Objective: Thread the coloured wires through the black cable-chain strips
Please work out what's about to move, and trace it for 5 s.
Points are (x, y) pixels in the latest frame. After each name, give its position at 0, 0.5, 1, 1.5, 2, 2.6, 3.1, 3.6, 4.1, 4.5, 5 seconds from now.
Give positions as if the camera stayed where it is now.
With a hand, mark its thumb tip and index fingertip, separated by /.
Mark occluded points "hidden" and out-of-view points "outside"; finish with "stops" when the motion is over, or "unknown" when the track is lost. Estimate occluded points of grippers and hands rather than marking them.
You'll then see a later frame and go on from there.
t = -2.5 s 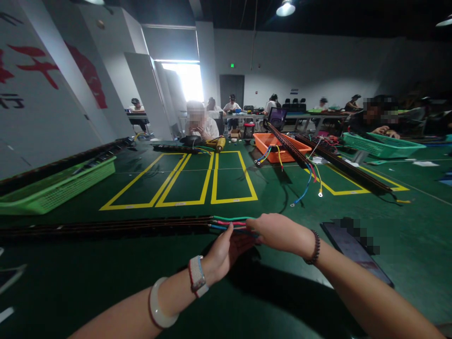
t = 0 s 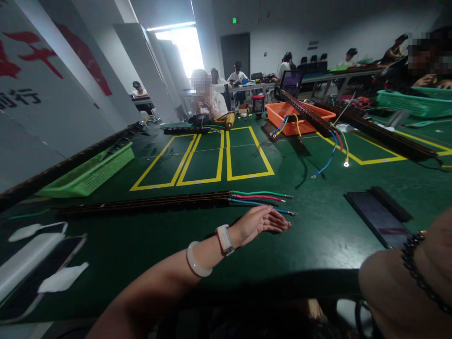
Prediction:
left hand: (273, 207)/(283, 220) (273, 207)/(284, 219) (273, 208)/(284, 221) (273, 209)/(284, 219) (264, 200)/(279, 211) (264, 200)/(279, 207) (257, 195)/(270, 202) (252, 194)/(258, 196) (252, 193)/(263, 198) (254, 194)/(267, 198) (253, 196)/(264, 202)

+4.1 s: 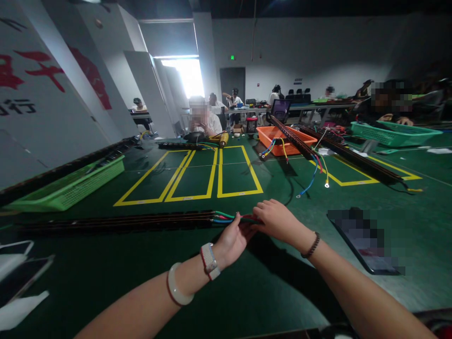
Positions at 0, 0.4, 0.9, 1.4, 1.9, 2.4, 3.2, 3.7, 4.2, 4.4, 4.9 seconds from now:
left hand: (241, 212)/(250, 217) (242, 212)/(254, 217) (241, 215)/(251, 221) (241, 216)/(249, 224) (243, 216)/(255, 224) (242, 215)/(253, 224) (243, 217)/(251, 226) (245, 218)/(257, 220) (266, 235)/(268, 252) stops
right hand: (253, 226)/(257, 219) (255, 223)/(258, 221) (258, 210)/(258, 208) (254, 206)/(258, 205) (257, 230)/(258, 224) (260, 220)/(256, 218) (257, 218)/(254, 214) (260, 241)/(252, 229) (261, 225)/(251, 225) (260, 226)/(249, 226) (255, 216)/(251, 210)

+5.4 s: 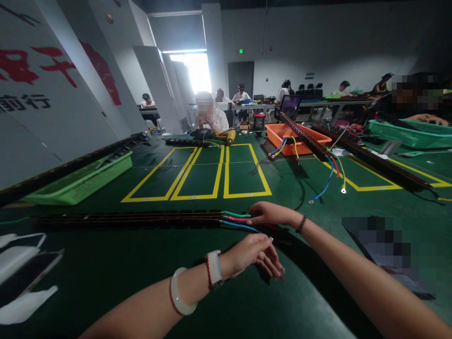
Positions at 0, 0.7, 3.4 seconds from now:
left hand: (274, 238)/(275, 254) (270, 232)/(272, 247) (267, 229)/(272, 244)

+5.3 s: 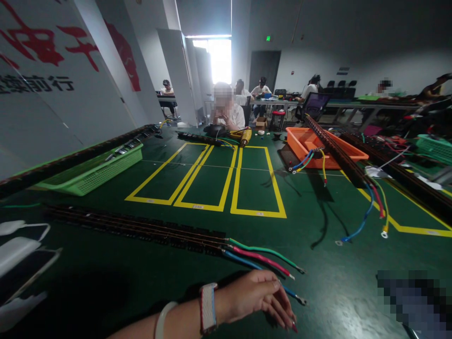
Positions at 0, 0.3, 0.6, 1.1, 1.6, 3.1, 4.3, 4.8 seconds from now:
black cable-chain strip with green, red and blue wires: (159, 234) (159, 234) (159, 234) (159, 234) (151, 238) (147, 246) (142, 273) (148, 254)
left hand: (282, 283)/(286, 305) (282, 283)/(285, 302) (284, 287)/(286, 305) (293, 302)/(293, 314) (297, 308)/(294, 324) (286, 292)/(299, 326) outside (306, 337)/(308, 336)

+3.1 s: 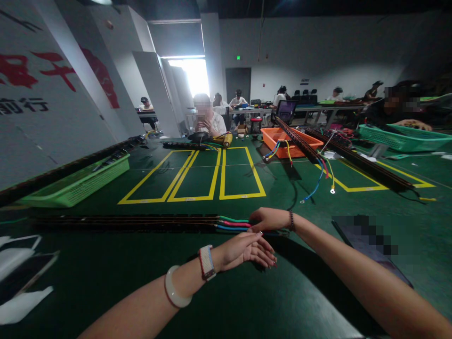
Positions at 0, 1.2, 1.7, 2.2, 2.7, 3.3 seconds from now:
left hand: (262, 232)/(273, 252) (288, 289)/(300, 271) (275, 251)/(279, 255) (258, 232)/(270, 245) (260, 233)/(272, 253) (256, 225)/(272, 236)
right hand: (249, 232)/(254, 231) (242, 210)/(239, 200) (243, 226)/(244, 220) (243, 229)/(254, 232) (251, 236)/(257, 236) (250, 226)/(256, 229)

